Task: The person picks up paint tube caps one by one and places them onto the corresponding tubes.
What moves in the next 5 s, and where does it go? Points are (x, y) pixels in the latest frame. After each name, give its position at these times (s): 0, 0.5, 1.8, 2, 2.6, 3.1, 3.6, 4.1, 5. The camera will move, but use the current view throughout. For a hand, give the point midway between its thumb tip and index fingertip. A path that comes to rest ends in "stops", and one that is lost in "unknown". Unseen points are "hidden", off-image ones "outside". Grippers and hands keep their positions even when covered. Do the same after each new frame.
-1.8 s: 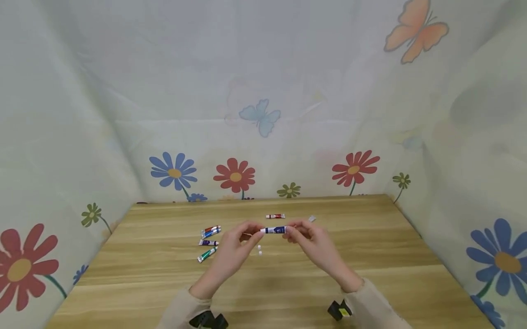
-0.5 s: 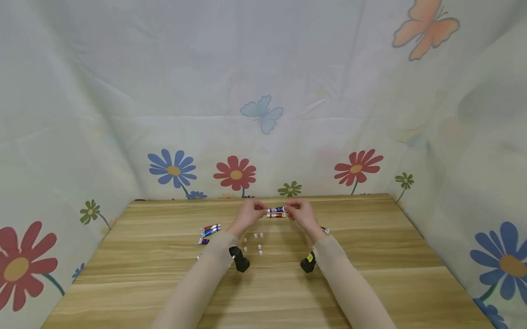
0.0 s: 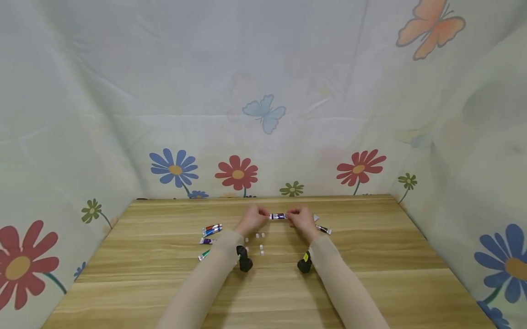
white paint tube: (316, 218) (316, 218) (316, 218) (316, 218) (316, 218) (315, 219) (312, 220) (312, 220) (310, 200)
small white cap: (247, 239) (247, 239) (247, 239) (247, 239) (247, 239) (247, 239) (247, 238) (247, 238) (243, 223)
left hand: (264, 216) (264, 218) (256, 212) (254, 214) (242, 225) (237, 231) (243, 238) (245, 238) (239, 221)
right hand: (281, 213) (281, 215) (292, 207) (300, 206) (311, 215) (307, 217) (305, 219) (305, 220) (303, 200)

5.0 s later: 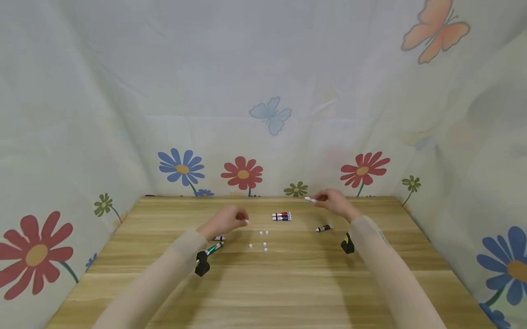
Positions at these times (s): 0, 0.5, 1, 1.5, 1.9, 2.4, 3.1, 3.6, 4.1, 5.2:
white paint tube: (313, 200) (303, 180) (291, 184) (276, 197) (277, 203) (279, 208) (282, 211) (277, 217) (273, 223) (267, 212)
small white cap: (247, 221) (241, 186) (235, 179) (254, 191) (260, 199) (263, 205) (265, 206) (263, 216) (262, 220) (254, 208)
left hand: (243, 219) (238, 188) (233, 181) (251, 194) (257, 202) (260, 208) (262, 208) (261, 218) (262, 223) (253, 210)
right hand: (307, 200) (298, 184) (288, 190) (274, 202) (271, 207) (272, 211) (272, 211) (271, 219) (270, 224) (272, 220)

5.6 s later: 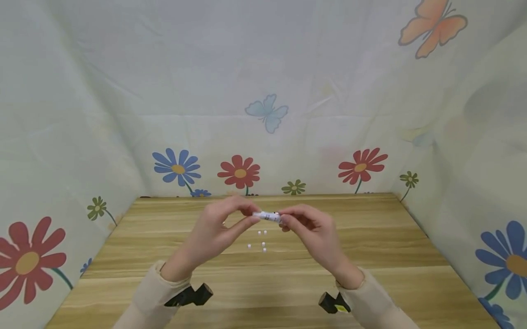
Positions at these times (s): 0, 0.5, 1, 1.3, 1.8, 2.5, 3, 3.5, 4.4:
white paint tube: (270, 217) (270, 213) (270, 216) (272, 217) (271, 214) (275, 215) (275, 202) (279, 200) (280, 214)
small white cap: (256, 215) (252, 208) (254, 211) (258, 215) (254, 210) (260, 212) (265, 201) (269, 201) (272, 215)
left hand: (255, 216) (250, 209) (253, 213) (256, 217) (253, 211) (258, 212) (261, 201) (266, 200) (266, 213)
right hand: (276, 216) (275, 217) (277, 220) (276, 218) (274, 216) (277, 217) (278, 204) (282, 199) (283, 210)

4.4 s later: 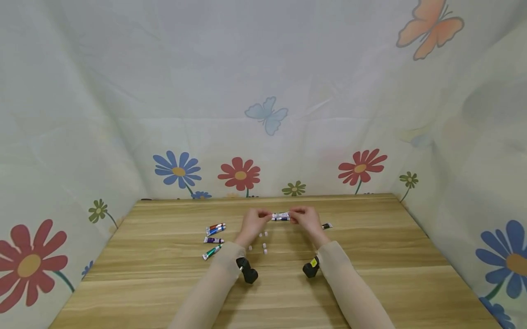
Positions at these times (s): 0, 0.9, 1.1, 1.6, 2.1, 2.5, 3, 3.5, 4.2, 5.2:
small white cap: (261, 235) (261, 235) (261, 235) (261, 235) (261, 235) (261, 235) (261, 235) (261, 235) (261, 235) (260, 222)
left hand: (267, 214) (268, 221) (269, 221) (269, 221) (266, 220) (244, 206) (240, 215) (245, 228) (256, 231) (256, 219)
right hand: (284, 211) (285, 220) (285, 220) (285, 220) (286, 220) (301, 209) (312, 214) (314, 226) (314, 227) (315, 220)

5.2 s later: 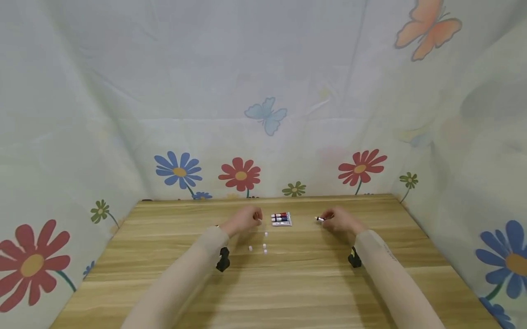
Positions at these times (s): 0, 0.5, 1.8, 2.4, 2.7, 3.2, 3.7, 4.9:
black paint tube: (321, 219) (316, 208) (285, 211) (283, 219) (287, 220) (286, 223) (285, 222) (286, 227)
small white cap: (260, 222) (265, 209) (273, 204) (275, 214) (277, 217) (277, 221) (274, 219) (274, 225)
left hand: (257, 219) (262, 208) (270, 205) (272, 216) (274, 220) (273, 222) (268, 220) (268, 226)
right hand: (315, 220) (309, 209) (280, 214) (277, 220) (278, 222) (278, 223) (277, 223) (275, 226)

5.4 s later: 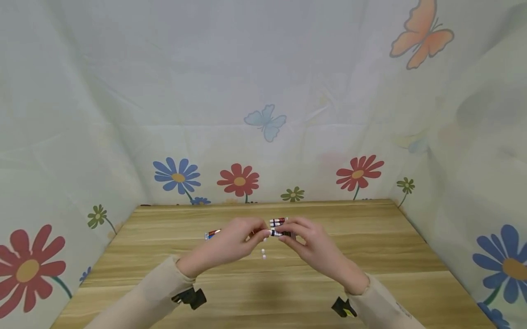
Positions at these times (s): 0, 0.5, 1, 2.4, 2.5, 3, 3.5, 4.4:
black paint tube: (282, 234) (281, 233) (281, 229) (281, 223) (281, 225) (282, 232) stops
left hand: (264, 235) (267, 234) (265, 231) (267, 223) (267, 224) (269, 231) (269, 233) (263, 230)
right hand: (272, 234) (275, 233) (275, 228) (284, 220) (284, 223) (286, 228) stops

